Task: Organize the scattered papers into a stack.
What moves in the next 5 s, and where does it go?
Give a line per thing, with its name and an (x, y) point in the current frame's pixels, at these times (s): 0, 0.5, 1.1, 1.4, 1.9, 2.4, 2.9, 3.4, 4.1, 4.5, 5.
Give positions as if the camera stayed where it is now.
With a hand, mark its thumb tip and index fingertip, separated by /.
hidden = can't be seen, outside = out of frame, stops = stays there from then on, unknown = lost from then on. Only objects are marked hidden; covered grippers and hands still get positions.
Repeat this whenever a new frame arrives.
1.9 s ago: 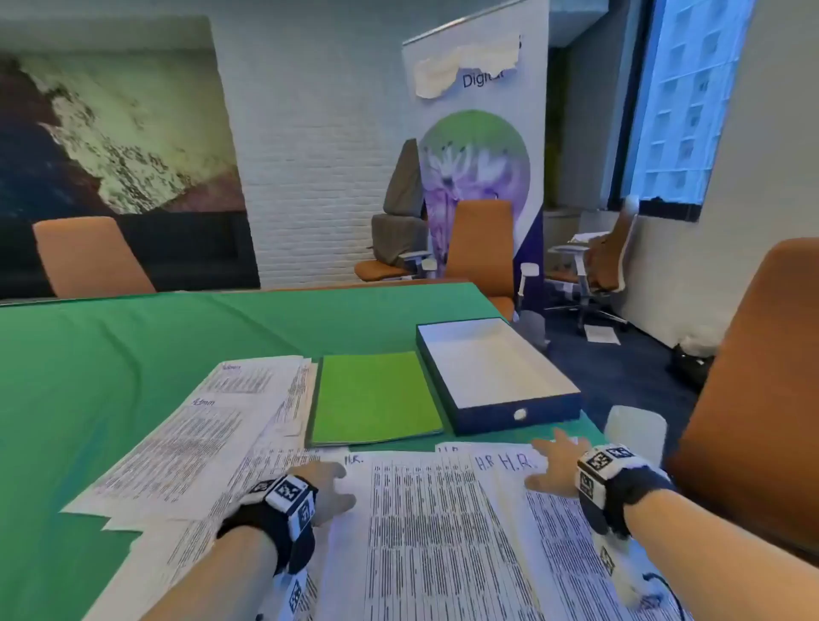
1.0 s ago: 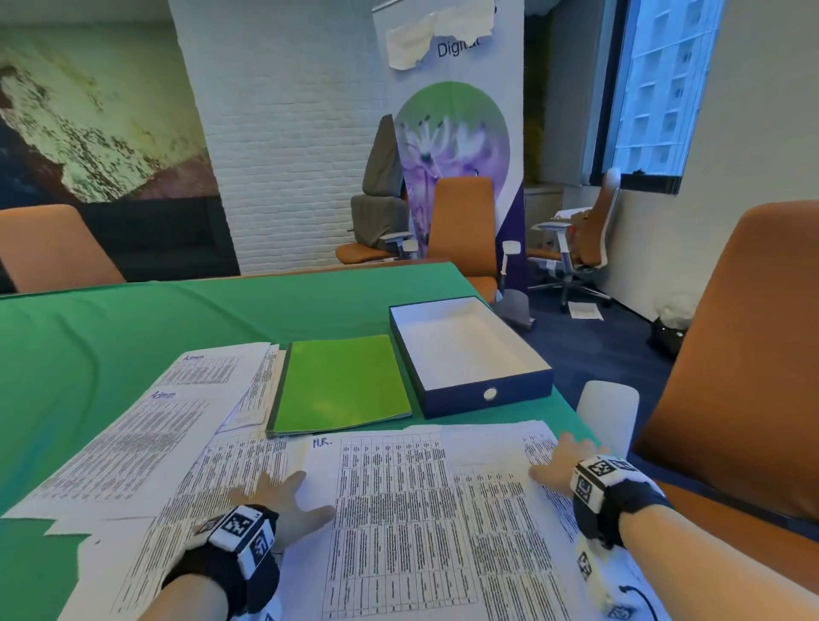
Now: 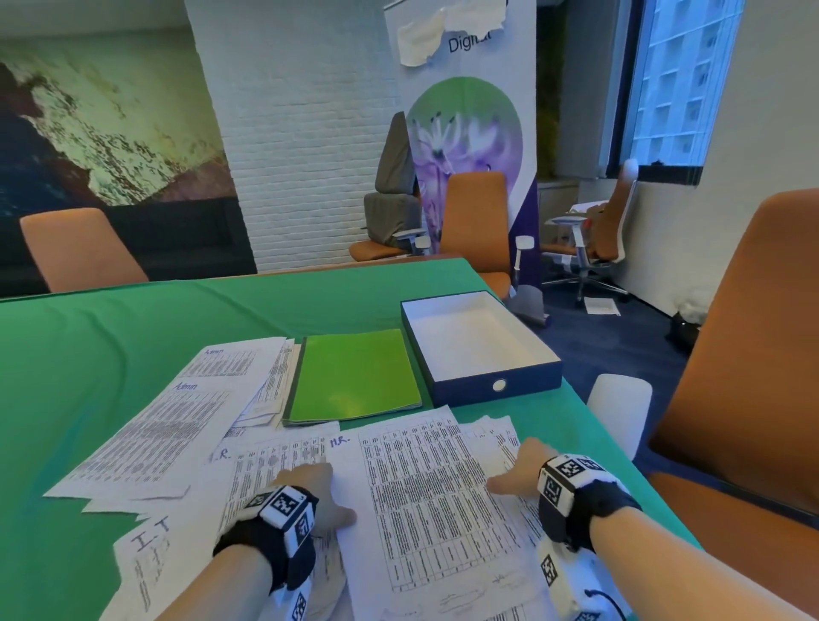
bunch of printed papers marked H.R.: (429, 510) (434, 503) (435, 472) (417, 484) (409, 473) (415, 465) (397, 490) (362, 496) (367, 340) (392, 383) (400, 404)
left hand: (360, 511)/(331, 486) (300, 504)/(256, 484) (265, 500)/(208, 484) (257, 516)/(204, 506) (235, 521)/(182, 530) (227, 518)/(169, 515) (229, 504)/(209, 485) (275, 500)/(253, 482) (316, 358)/(261, 312) (337, 363)/(324, 345) (350, 349)/(251, 275)
right hand: (484, 487)/(512, 470) (485, 478)/(486, 467) (470, 447)/(466, 435) (455, 459)/(450, 446) (457, 453)/(449, 443) (467, 455)/(458, 443) (435, 479)/(428, 458) (406, 483)/(407, 470) (397, 341)/(414, 293) (433, 338)/(434, 312) (445, 306)/(443, 278)

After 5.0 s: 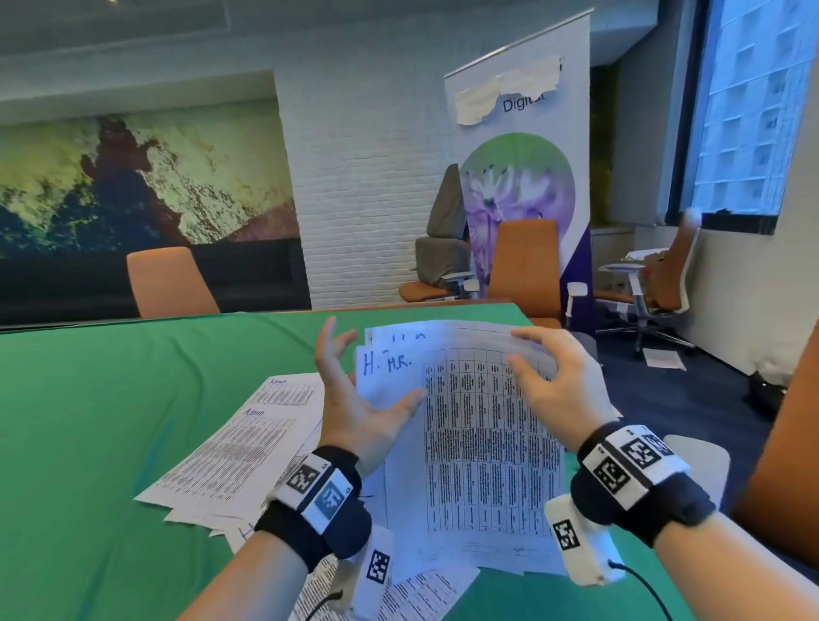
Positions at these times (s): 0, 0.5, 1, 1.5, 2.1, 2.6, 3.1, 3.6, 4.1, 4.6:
bunch of printed papers marked H.R.: (467, 448) (462, 436) (472, 454) (471, 440) (498, 497) (483, 562) (499, 505) stops
printed sheet with large H.R. label: (358, 576) (358, 576) (358, 576) (358, 576) (358, 576) (358, 576) (326, 537) (306, 469) (284, 481) (262, 493)
printed sheet marked Admin: (224, 458) (224, 458) (224, 458) (224, 458) (224, 458) (224, 458) (224, 458) (238, 447) (237, 457) (245, 463)
left hand: (423, 391)/(343, 321) (395, 362)/(369, 350) (426, 432)/(390, 397) (397, 409)/(391, 391) (435, 530)/(431, 517) (368, 562)/(337, 548) (308, 533)/(292, 503) (279, 494)/(254, 482) (265, 489)/(249, 493) (246, 501)/(238, 499)
right hand: (512, 356)/(510, 329) (510, 368)/(517, 342) (532, 389)/(538, 374) (536, 405)/(529, 406) (560, 514)/(555, 507) (465, 532)/(454, 486) (387, 506)/(401, 496) (349, 515)/(374, 465) (353, 493)/(370, 468) (341, 508)/(362, 485)

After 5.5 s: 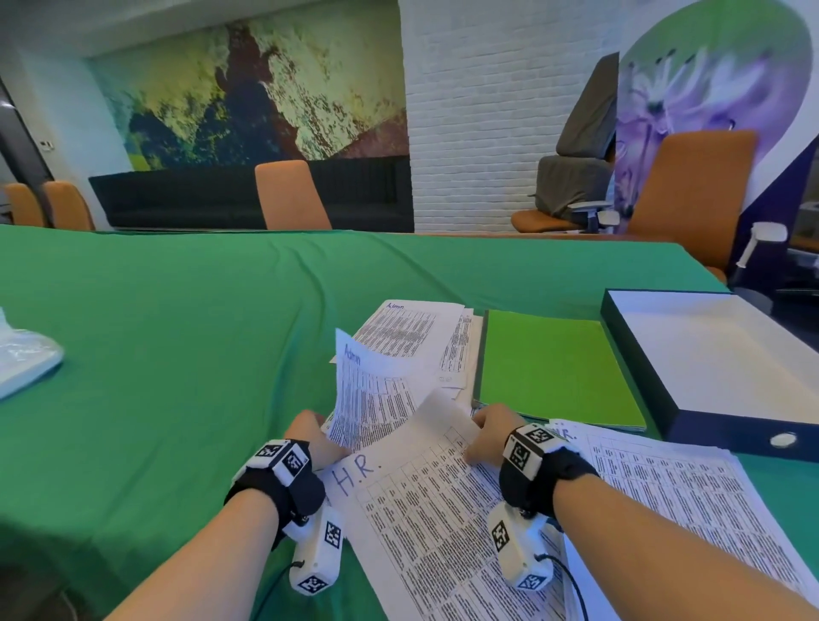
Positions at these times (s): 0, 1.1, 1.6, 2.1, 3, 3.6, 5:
printed sheet with large H.R. label: (435, 512) (412, 550) (413, 352) (421, 355) (429, 345) (431, 349) (422, 357)
printed sheet marked Admin: (377, 391) (338, 404) hidden hidden hidden hidden hidden
pile of papers with Admin top sheet: (422, 339) (422, 339) (422, 339) (422, 339) (408, 459) stops
left hand: (349, 450)/(318, 422) (371, 471)/(340, 443) (369, 363)/(348, 353) (376, 365)/(356, 357) (392, 357)/(358, 366) (380, 335)/(369, 345) (353, 376)/(343, 368)
right hand: (469, 460)/(465, 441) (483, 412)/(473, 407) (478, 381)/(468, 366) (471, 407)/(468, 379) (472, 406)/(477, 365) stops

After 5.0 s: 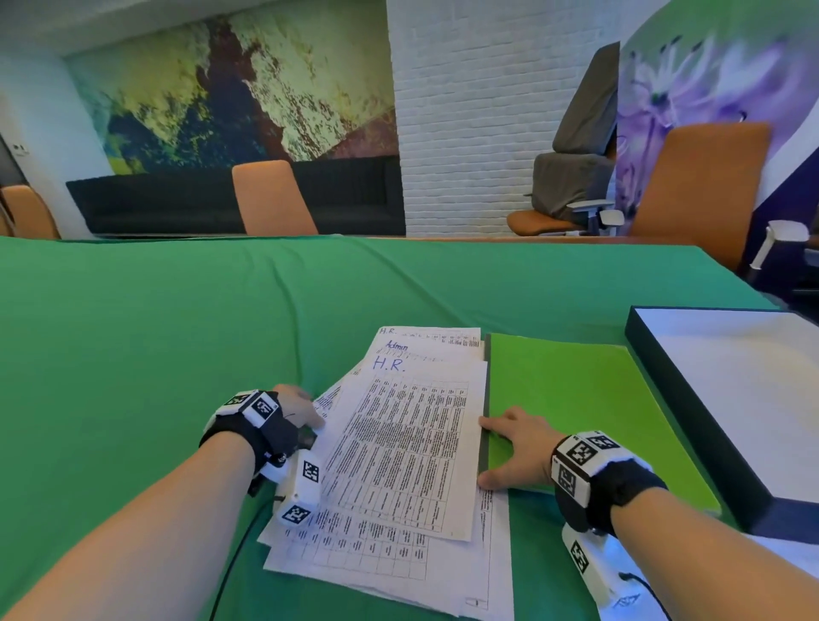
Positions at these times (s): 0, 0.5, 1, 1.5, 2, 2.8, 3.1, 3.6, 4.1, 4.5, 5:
printed sheet with large H.R. label: (403, 442) (405, 439) (410, 439) (403, 414) (353, 381) (382, 421) (382, 425) (387, 458) (505, 490) outside outside
pile of papers with Admin top sheet: (390, 544) (395, 538) (397, 541) (396, 544) (312, 609) (357, 184) outside hidden hidden hidden hidden
left hand: (321, 430)/(310, 416) (370, 416)/(327, 407) (376, 397)/(338, 402) (347, 403)/(350, 387) (286, 367)/(273, 337) (316, 383)/(286, 353) (305, 377)/(258, 329) (314, 393)/(264, 350) (406, 423)/(393, 395) outside outside/(575, 582)
right hand: (472, 480)/(478, 416) (474, 478)/(478, 413) (475, 477)/(478, 414) (474, 478)/(491, 406) (435, 393)/(484, 342) (467, 360)/(484, 326) (469, 359)/(483, 320) (470, 389)/(502, 341) (630, 461)/(607, 448) outside outside

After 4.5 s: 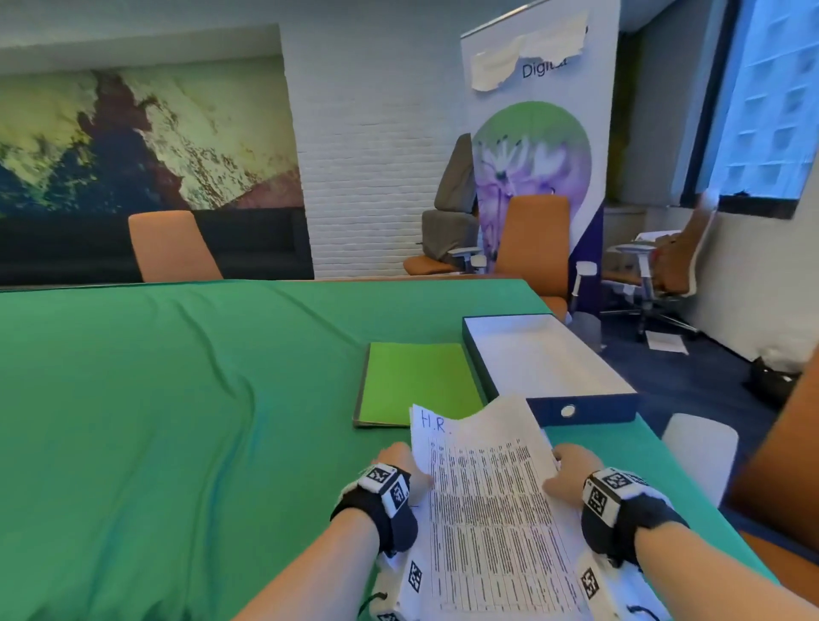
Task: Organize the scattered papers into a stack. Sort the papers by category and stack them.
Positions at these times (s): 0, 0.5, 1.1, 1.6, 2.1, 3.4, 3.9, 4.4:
printed sheet with large H.R. label: (493, 512) (498, 515) (500, 499) (470, 390) (466, 393) (464, 407) (469, 441) (483, 536)
left hand: (434, 474)/(417, 477) (448, 474)/(406, 464) (459, 461)/(443, 460) (436, 344)/(377, 297) (415, 325)/(395, 296) (422, 406)/(397, 381) (406, 421)/(385, 393) (419, 495)/(392, 506)
right hand: (546, 480)/(545, 466) (544, 506)/(560, 489) (555, 493)/(573, 459) (526, 351)/(541, 312) (536, 327)/(523, 280) (520, 431)/(522, 393) (538, 416)/(533, 395) (536, 495)/(547, 476)

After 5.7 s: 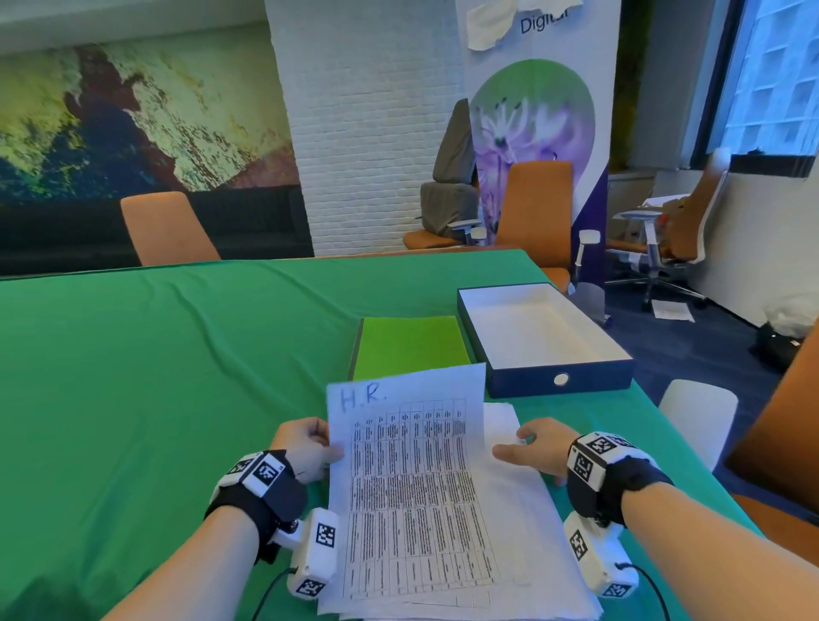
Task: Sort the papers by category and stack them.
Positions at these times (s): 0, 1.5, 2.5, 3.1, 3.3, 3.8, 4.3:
printed sheet with large H.R. label: (409, 487) (415, 514) (401, 497) (414, 446) (410, 445) (397, 457) (351, 461)
printed sheet marked Admin: hidden (512, 452) (514, 481) (512, 480) (512, 480) (512, 480) (486, 478)
left hand: (338, 456)/(335, 447) (349, 456)/(342, 453) (345, 455)/(346, 448) (334, 428)/(328, 413) (348, 436)/(347, 417) (343, 434)/(339, 423) (280, 454)/(300, 437)
right hand: (493, 447)/(520, 430) (565, 448)/(559, 447) (539, 456)/(543, 429) (489, 410)/(479, 409) (478, 405)/(467, 403) (463, 398)/(454, 394) (513, 467)/(549, 430)

